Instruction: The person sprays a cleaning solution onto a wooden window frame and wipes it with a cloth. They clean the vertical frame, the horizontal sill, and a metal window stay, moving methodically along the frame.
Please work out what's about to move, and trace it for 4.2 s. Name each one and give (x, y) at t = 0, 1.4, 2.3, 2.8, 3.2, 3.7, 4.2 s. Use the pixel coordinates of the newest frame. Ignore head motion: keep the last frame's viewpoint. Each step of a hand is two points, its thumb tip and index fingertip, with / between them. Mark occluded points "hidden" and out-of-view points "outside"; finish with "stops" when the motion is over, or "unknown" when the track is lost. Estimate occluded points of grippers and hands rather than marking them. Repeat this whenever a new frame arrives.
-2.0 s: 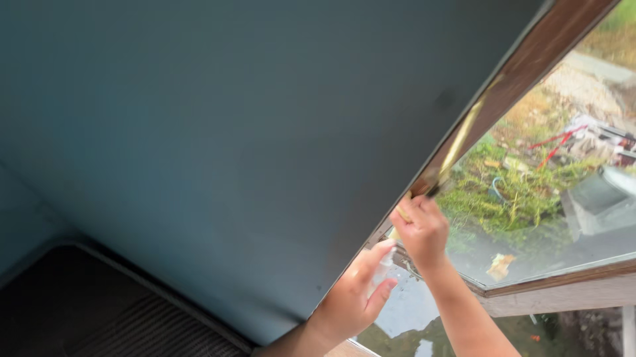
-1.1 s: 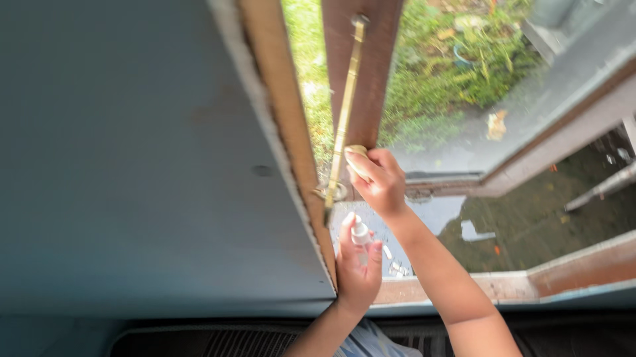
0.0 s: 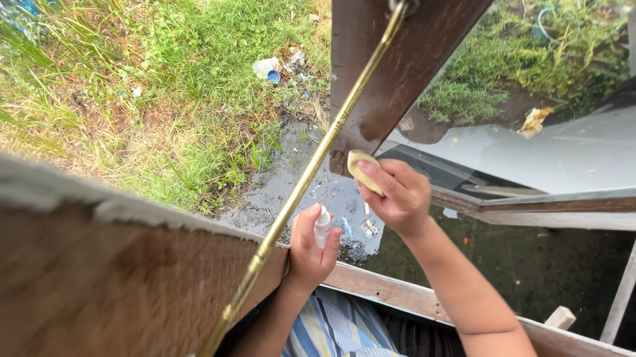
yellow cloth: (364, 170) (324, 141) (327, 125) (327, 137) (321, 131) (339, 141) (349, 145)
right hand: (357, 178)/(363, 163) (321, 156)/(316, 143) (322, 141)/(324, 134) (328, 151)/(327, 145) (323, 152)/(326, 150) (333, 150)/(331, 143) (341, 155)/(340, 148)

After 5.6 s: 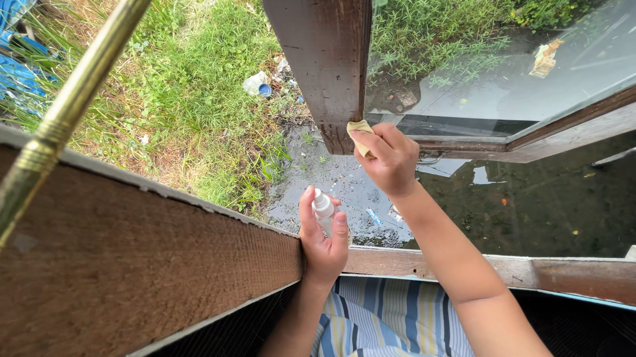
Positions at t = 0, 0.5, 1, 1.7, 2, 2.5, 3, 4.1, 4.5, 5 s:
yellow cloth: (361, 137) (353, 147) (343, 147) (331, 137) (332, 154) (338, 159) (336, 159) (332, 159) (376, 184) (397, 189)
left hand: (341, 216)/(313, 190) (342, 216)/(313, 190) (341, 216)/(313, 190) (340, 216)/(311, 191) (338, 216)/(309, 191) (339, 214)/(309, 190) (339, 216)/(309, 191) (339, 214)/(308, 190) (338, 216)/(312, 195) (345, 214)/(328, 200)
right hand: (357, 142)/(353, 133) (351, 154)/(347, 145) (340, 153)/(335, 144) (327, 148)/(326, 137) (330, 161)/(323, 150) (339, 166)/(332, 155) (338, 168)/(332, 158) (334, 168)/(327, 157) (377, 192)/(371, 182) (391, 189)/(392, 181)

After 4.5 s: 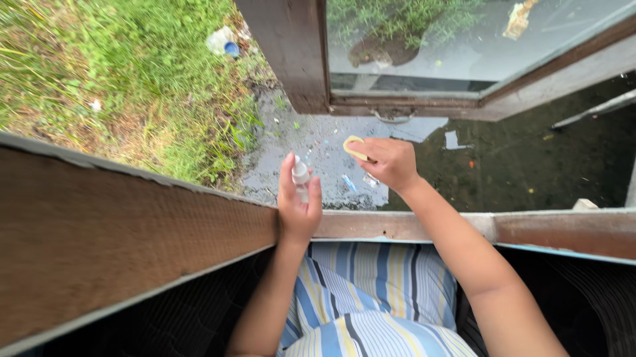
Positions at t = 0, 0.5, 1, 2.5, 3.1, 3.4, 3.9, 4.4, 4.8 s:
small clear spray bottle: (301, 180) (312, 183) (322, 181) (322, 179) (327, 150) (319, 143) (306, 138) (312, 139) (313, 139)
yellow cloth: (355, 149) (376, 155) (376, 153) (367, 166) (358, 173) (358, 169) (345, 144) (327, 127) (334, 126)
left hand: (315, 180)/(289, 157) (323, 179)/(305, 164) (331, 181)/(321, 159) (335, 179)/(318, 158) (335, 154)/(323, 131) (329, 147)/(315, 127) (317, 138)/(295, 119) (323, 141)/(303, 119) (324, 140)/(304, 118)
right hand: (356, 157)/(350, 147) (370, 155)/(371, 147) (370, 154)/(370, 142) (357, 166)/(354, 154) (350, 176)/(347, 164) (351, 172)/(350, 159) (348, 153)/(342, 141) (327, 137)/(325, 121) (335, 134)/(333, 122)

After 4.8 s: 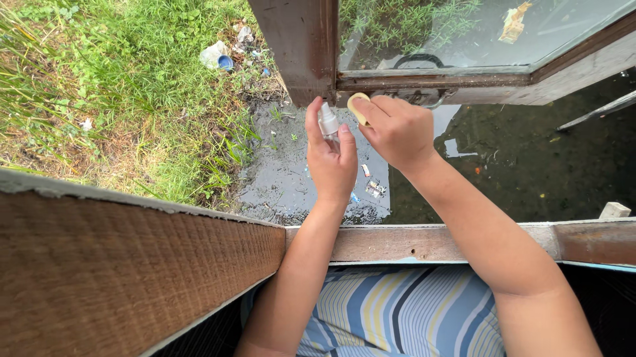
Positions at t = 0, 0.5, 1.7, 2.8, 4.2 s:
small clear spray bottle: (329, 126) (332, 130) (335, 131) (336, 129) (343, 131)
left hand: (343, 127)/(317, 100) (347, 131)/(321, 104) (348, 132)/(324, 104) (349, 131)/(325, 102) (357, 131)/(325, 101)
right hand: (358, 118)/(355, 101) (353, 127)/(352, 108) (357, 128)/(356, 111) (349, 119)/(345, 104) (360, 146)/(358, 132)

